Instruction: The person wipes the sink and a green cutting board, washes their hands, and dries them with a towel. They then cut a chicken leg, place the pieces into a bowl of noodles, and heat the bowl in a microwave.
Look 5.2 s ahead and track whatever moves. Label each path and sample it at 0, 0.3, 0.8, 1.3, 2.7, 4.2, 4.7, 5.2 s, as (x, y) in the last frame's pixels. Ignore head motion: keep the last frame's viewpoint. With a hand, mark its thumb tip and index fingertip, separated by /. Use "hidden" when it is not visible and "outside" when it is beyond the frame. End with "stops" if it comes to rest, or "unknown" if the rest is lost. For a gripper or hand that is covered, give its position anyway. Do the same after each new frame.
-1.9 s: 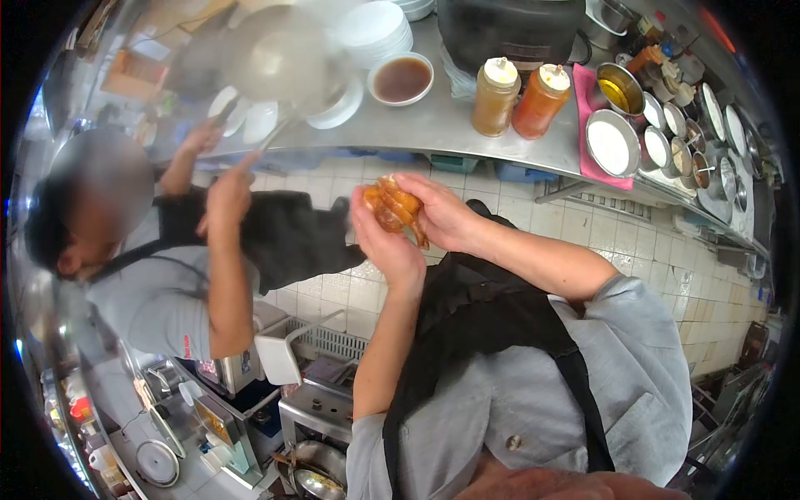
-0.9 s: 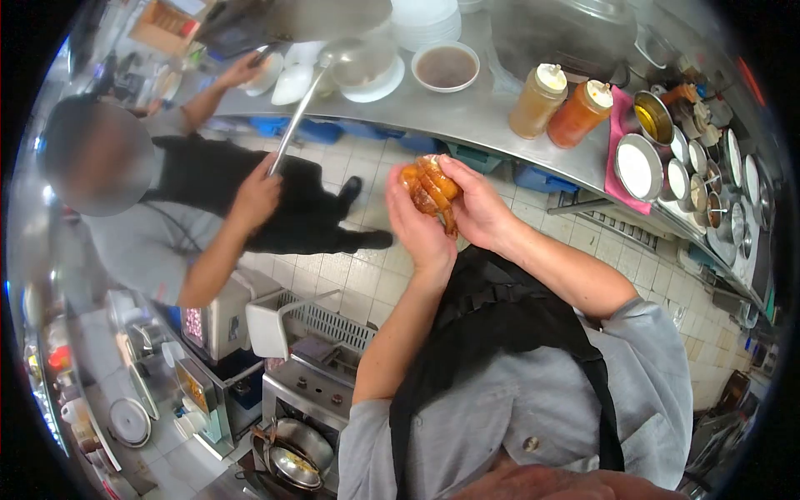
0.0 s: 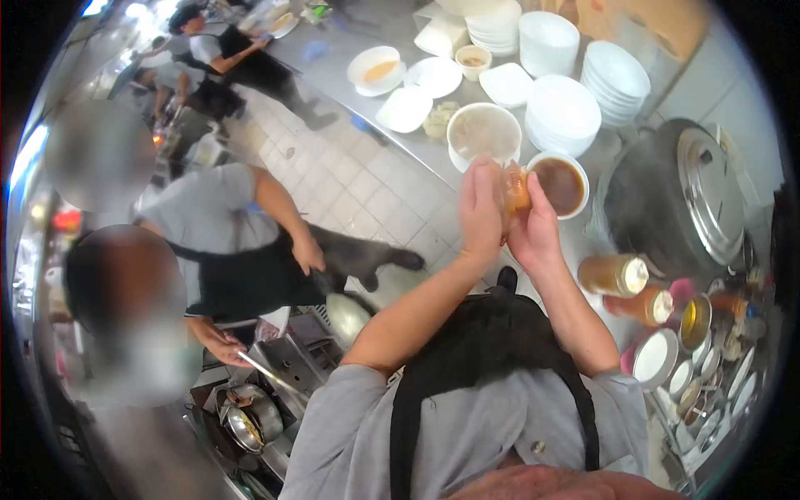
chopped roast chicken leg: (515, 191) (467, 137) (377, 75) (375, 74) (375, 75) stops
crumpled beige cloth: (440, 120) (440, 120) (440, 120) (440, 120) (440, 120) (444, 127) (455, 106) (456, 88)
left hand: (484, 171)/(487, 159) (435, 114)/(441, 109) (344, 60)/(353, 58) (347, 58)/(352, 58) (357, 71)/(358, 66) (428, 96)/(440, 92) (424, 78)/(436, 81) (351, 51)/(356, 43)
right hand: (533, 177)/(509, 167) (483, 115)/(463, 110) (370, 53)/(365, 58) (360, 50)/(360, 55) (379, 58)/(381, 55) (407, 104)/(420, 104) (434, 75)/(449, 73) (432, 64)/(444, 54)

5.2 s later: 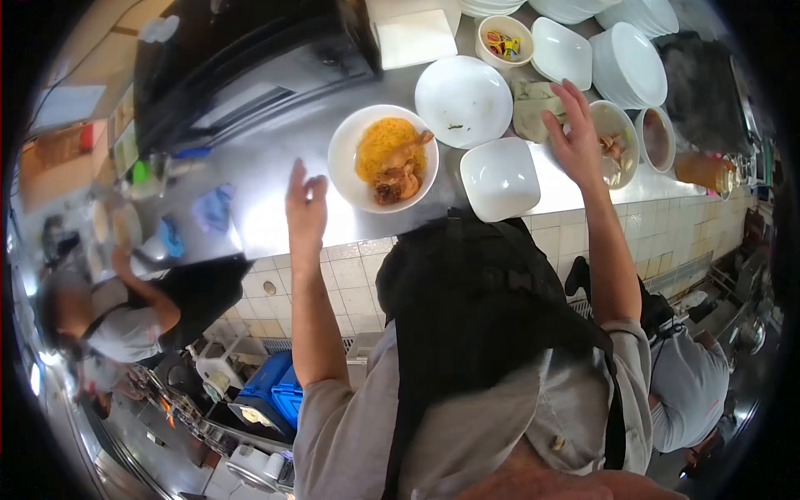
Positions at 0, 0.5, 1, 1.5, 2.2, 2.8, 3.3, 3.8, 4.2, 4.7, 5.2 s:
black microwave door: (238, 110) (238, 110) (238, 110) (214, 123) (209, 184) (213, 201) stops
chicken in a clear plastic bag: hidden hidden hidden hidden (186, 113) (208, 103) (221, 97) (284, 150) (386, 182) (284, 245) (263, 263)
left hand: (319, 178)/(295, 157) (327, 157)/(320, 143) (299, 88)/(349, 76) (258, 108)/(308, 84) (249, 229)/(237, 223) (250, 61)/(226, 61) (219, 98)/(227, 90) (259, 187)/(268, 178) (343, 206)/(352, 177) (279, 244)/(281, 225) (286, 269)/(274, 242)
right hand: (550, 113)/(554, 86) (519, 160)/(525, 137) (510, 151)/(517, 128) (458, 143)/(461, 113) (431, 156)/(428, 125) (468, 143)/(469, 115) (492, 151)/(489, 129) (424, 144)/(407, 121) (421, 186)/(411, 142) (305, 253)/(303, 224) (306, 269)/(299, 247)

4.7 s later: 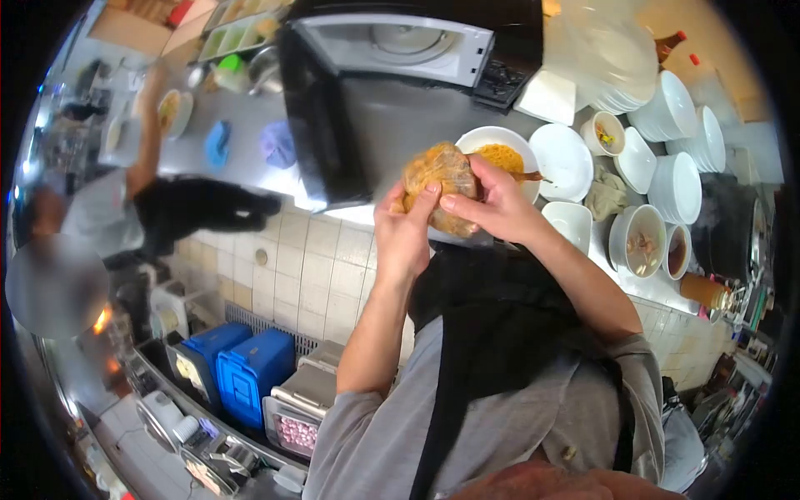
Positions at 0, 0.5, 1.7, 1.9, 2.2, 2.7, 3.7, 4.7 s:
black microwave door: (320, 122) (320, 122) (320, 122) (320, 122) (320, 122) (320, 122) (373, 69) (378, 59)
chicken in a clear plastic bag: (440, 185) (400, 191) (418, 225) (429, 220) (444, 167) (399, 40) hidden hidden
left hand: (432, 182)/(433, 170) (424, 208)/(410, 182) (437, 247)/(423, 225) (448, 241)/(435, 220) (450, 184)/(435, 165) (415, 34)/(406, 32) (435, 96)/(424, 94) (496, 92)/(499, 95)
right hand: (447, 204)/(448, 181) (428, 221)/(426, 201) (440, 242)/(426, 213) (453, 240)/(436, 204) (465, 192)/(459, 152) (529, 175)/(528, 141) (577, 217)/(574, 203) (584, 227)/(582, 215)

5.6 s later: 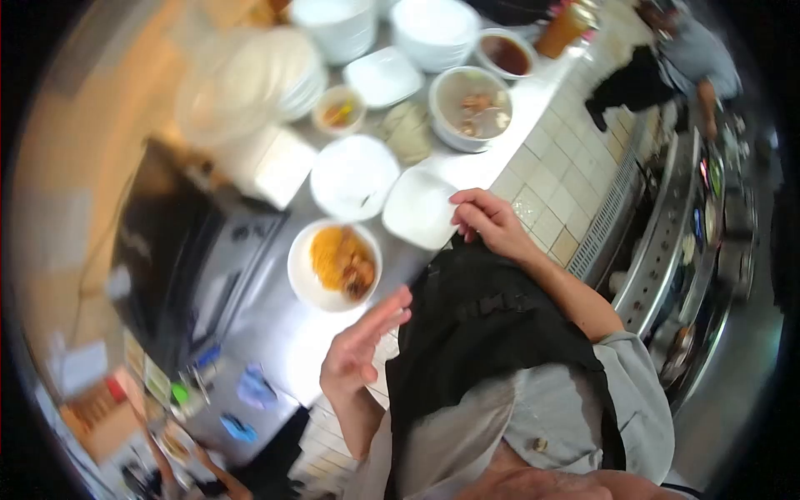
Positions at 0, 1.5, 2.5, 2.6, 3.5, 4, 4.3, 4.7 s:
left hand: (367, 374)/(395, 298) (677, 65)/(673, 85) (679, 64)/(666, 56) (668, 55)/(657, 50) outside outside outside outside
right hand: (464, 209)/(453, 204) (670, 141)/(666, 142) (676, 87)/(672, 86) (666, 77)/(662, 77) (657, 45)/(654, 45) (660, 29)/(656, 28) (652, 9)/(649, 10) (658, 17)/(656, 17)

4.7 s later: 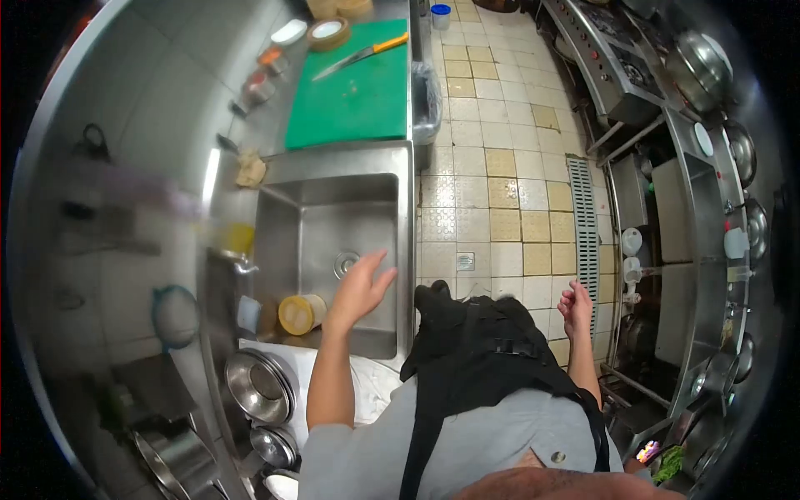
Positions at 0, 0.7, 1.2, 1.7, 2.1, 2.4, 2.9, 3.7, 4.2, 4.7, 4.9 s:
chef's knife with yellow handle: (361, 55) (361, 55) (361, 55) (370, 55) (354, 73) (365, 92) (336, 107) (347, 139) (376, 115) (350, 117) (336, 121)
left hand: (392, 272)/(382, 250) (445, 87)/(440, 86) (407, 42)/(387, 34) (414, 42)/(391, 51) (379, 74)/(365, 75) (381, 81)/(384, 83) (356, 92)/(346, 106) (370, 128)/(350, 132) (401, 112)/(380, 113) (372, 106)/(353, 109) (354, 107)/(337, 108)
right hand: (576, 284)/(570, 284) (566, 159)/(560, 161) (554, 123)/(550, 128) (538, 97)/(535, 103) (521, 79)/(518, 86) (524, 82)/(522, 88) (524, 86)/(522, 93) (527, 89)/(525, 97) (510, 85)/(509, 93) (496, 78)/(495, 87) (514, 89)/(514, 98)

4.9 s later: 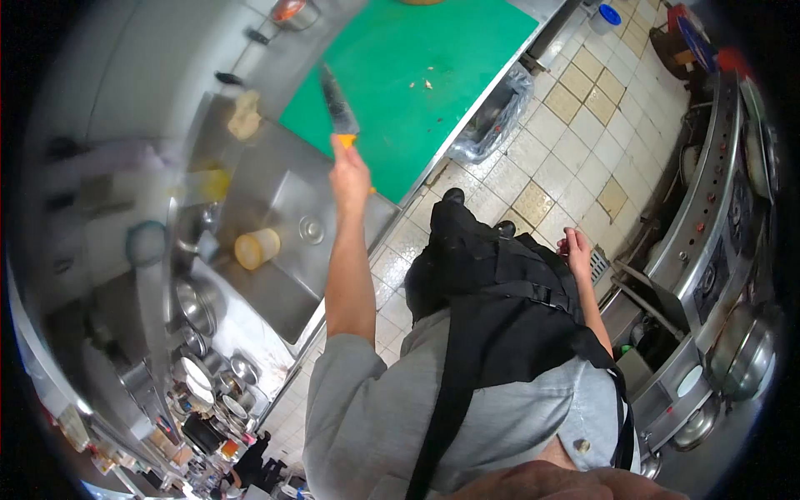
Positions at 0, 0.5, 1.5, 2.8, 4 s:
chef's knife with yellow handle: (342, 125) (430, 118) (429, 131) (385, 188) (461, 144)
left hand: (352, 147)/(334, 133) (428, 156)/(414, 134) (426, 169)/(412, 145) (405, 220)/(381, 205) (458, 191)/(442, 166)

